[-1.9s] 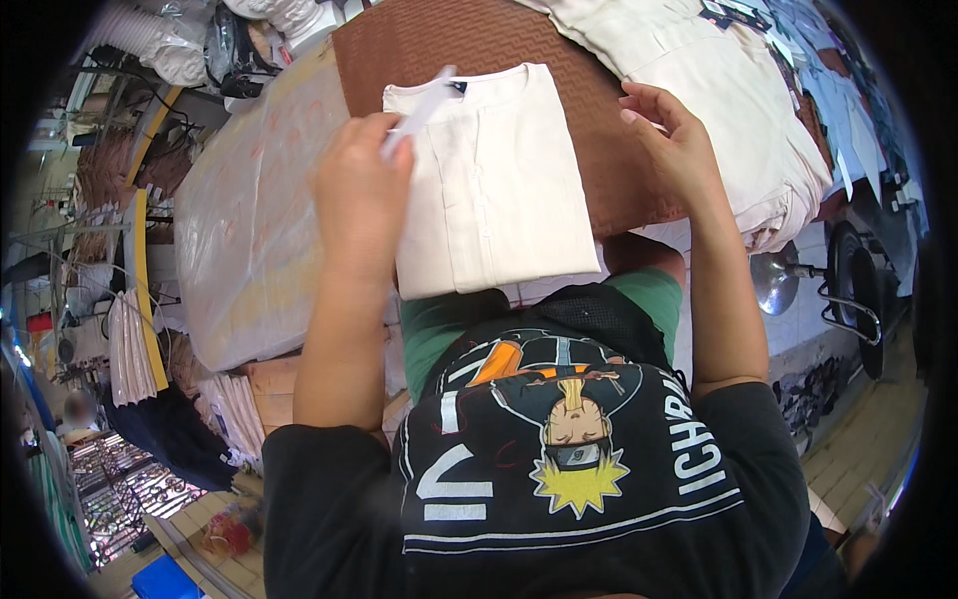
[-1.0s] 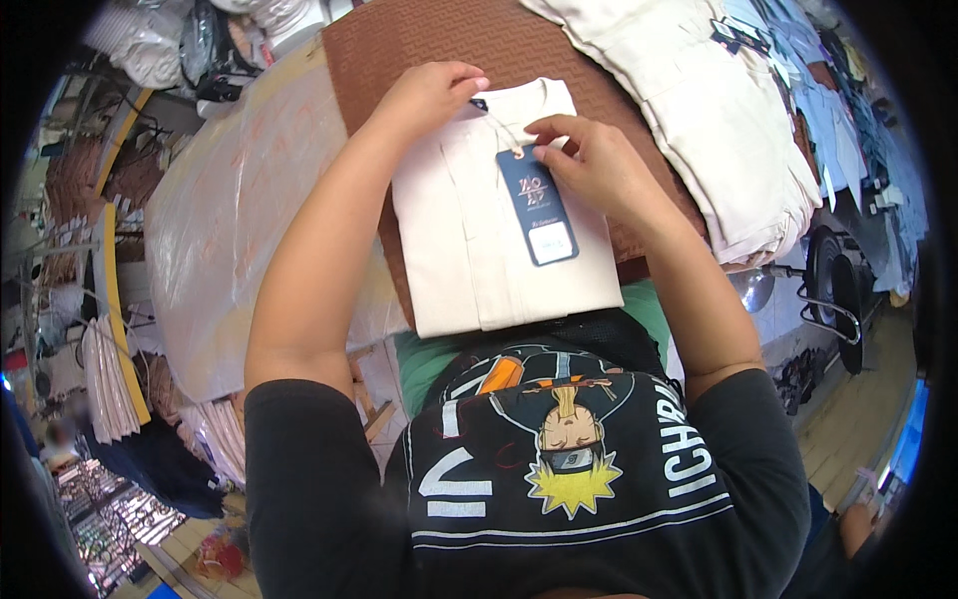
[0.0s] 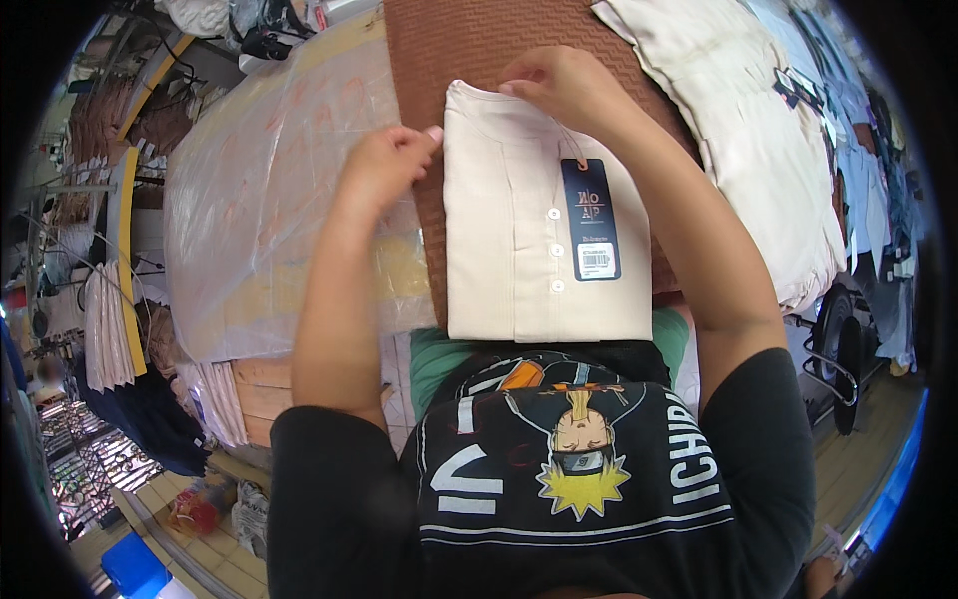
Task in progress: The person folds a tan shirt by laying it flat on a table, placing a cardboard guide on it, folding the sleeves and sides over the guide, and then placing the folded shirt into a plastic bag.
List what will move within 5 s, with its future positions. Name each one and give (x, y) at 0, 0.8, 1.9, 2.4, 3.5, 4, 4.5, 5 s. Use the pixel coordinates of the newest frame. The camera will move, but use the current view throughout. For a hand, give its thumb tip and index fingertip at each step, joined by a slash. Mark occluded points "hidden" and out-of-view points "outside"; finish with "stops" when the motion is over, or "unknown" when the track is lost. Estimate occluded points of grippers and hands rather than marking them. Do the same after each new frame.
left hand: (441, 135)/(425, 151) (456, 135)/(448, 142) (414, 164)/(412, 133) (455, 91)/(451, 94) (619, 126)/(595, 111) (627, 113)/(619, 96) (562, 46)/(537, 35) (471, 85)/(462, 95)
right hand: (511, 88)/(513, 76) (479, 98)/(485, 96) (630, 253)/(640, 210) (624, 108)/(623, 100) (636, 109)/(636, 113) (624, 183)/(631, 183) (634, 159)/(636, 171) (627, 99)/(631, 117)

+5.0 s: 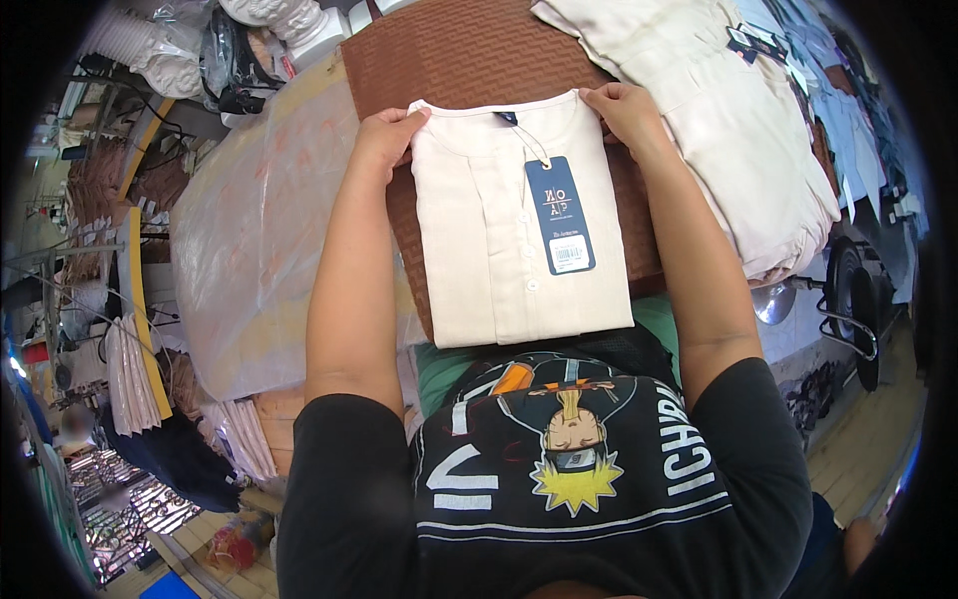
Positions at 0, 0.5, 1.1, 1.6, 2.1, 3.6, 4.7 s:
navy blue hang tag: (560, 214) (560, 214) (557, 215) (530, 224) stops
clear plastic bag: hidden hidden hidden hidden hidden (186, 20) (560, 143)
left hand: (431, 110)/(425, 120) (449, 108)/(454, 76) (456, 146)/(491, 129) (446, 155)/(481, 130) outside (226, 38)/(205, 35) (545, 209)/(495, 81)
right hand: (581, 93)/(590, 109) (581, 116)/(589, 101) (568, 270)/(572, 217) (551, 284)/(552, 231) (621, 304)/(623, 253) (623, 179)/(618, 151) (607, 90)/(592, 107)

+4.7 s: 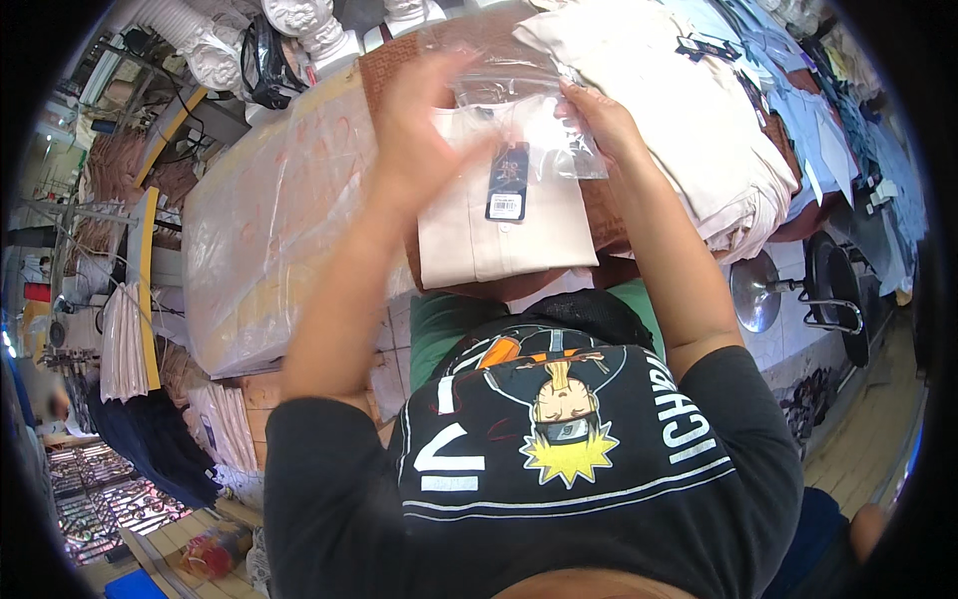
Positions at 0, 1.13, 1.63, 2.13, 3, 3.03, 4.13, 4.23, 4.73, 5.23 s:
clear plastic bag: (524, 112) (388, 144) (362, 188) (276, 100) (406, 152) (406, 154) (422, 191) (424, 190) (435, 193) (417, 193)
left hand: (509, 143)/(472, 58) (341, 78)/(309, 68) (387, 38)/(389, 29) (240, 127)/(233, 117) (466, 150)/(440, 123) (450, 142)/(442, 123) (471, 132)/(466, 130) (476, 144)/(468, 141) (479, 130)/(467, 122) (485, 158)/(481, 128)
right hand: (562, 80)/(553, 96) (480, 63)/(475, 78) (463, 56)/(464, 65) outside (462, 86)/(449, 83) (462, 87)/(449, 84) (504, 111)/(507, 110) (496, 110)/(501, 113) (504, 109)/(513, 109) (493, 107)/(503, 118)

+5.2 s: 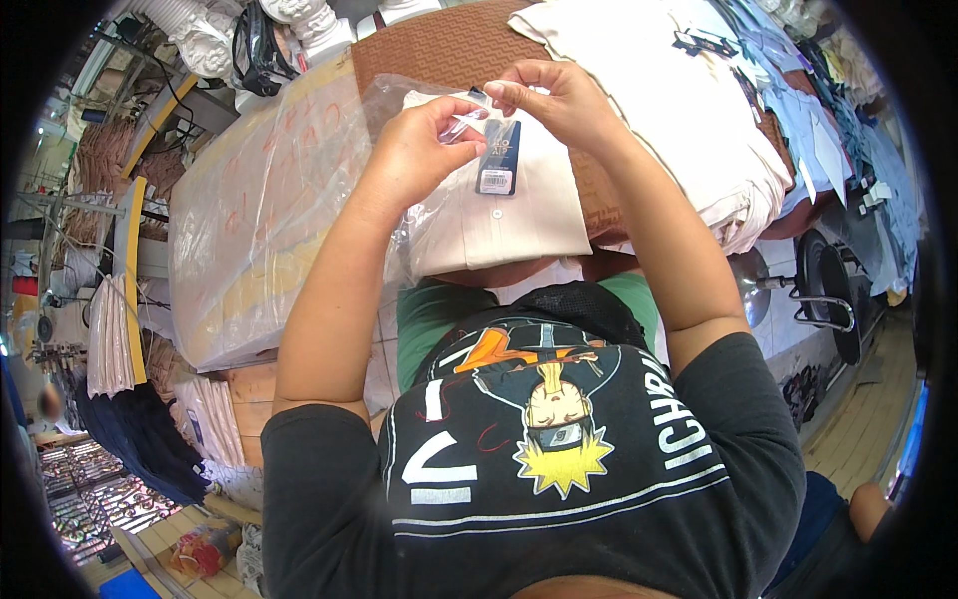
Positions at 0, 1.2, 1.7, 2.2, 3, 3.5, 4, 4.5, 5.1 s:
clear plastic bag: (407, 180) (406, 181) (409, 181) (392, 195) (369, 215) (369, 201) stops
left hand: (478, 145)/(475, 115) (463, 118)/(453, 94) (440, 99)/(435, 92) (454, 100)/(457, 78) (403, 108)/(402, 89) (424, 124)/(426, 110) (425, 122)/(425, 104) (421, 124)/(420, 111) (438, 134)/(442, 105)
right hand: (488, 93)/(498, 105) (474, 107)/(478, 113) (473, 118)/(476, 117) (477, 96)/(472, 92) (443, 126)/(449, 122) (452, 133)/(461, 128) (451, 134)/(459, 134) stops

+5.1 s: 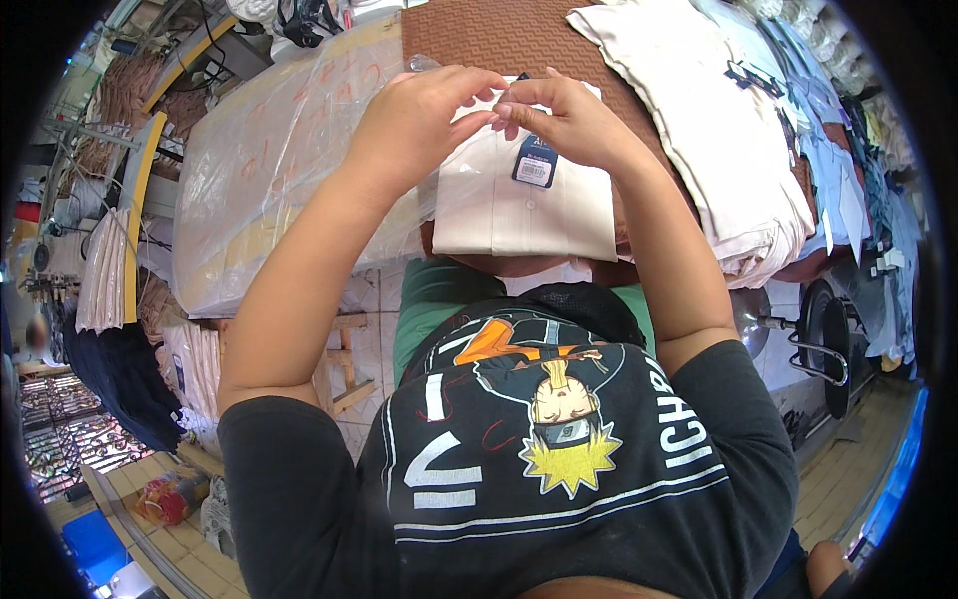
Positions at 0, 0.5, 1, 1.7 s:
clear plastic bag: (397, 172) (397, 165) (387, 169) (295, 130)
left hand: (487, 113)/(497, 84) (487, 94)/(488, 82) (207, 55)/(300, 34) (204, 55)/(208, 51)
right hand: (501, 111)/(501, 122) (504, 106)/(503, 115) (517, 94)/(517, 106) (608, 199)/(607, 225)

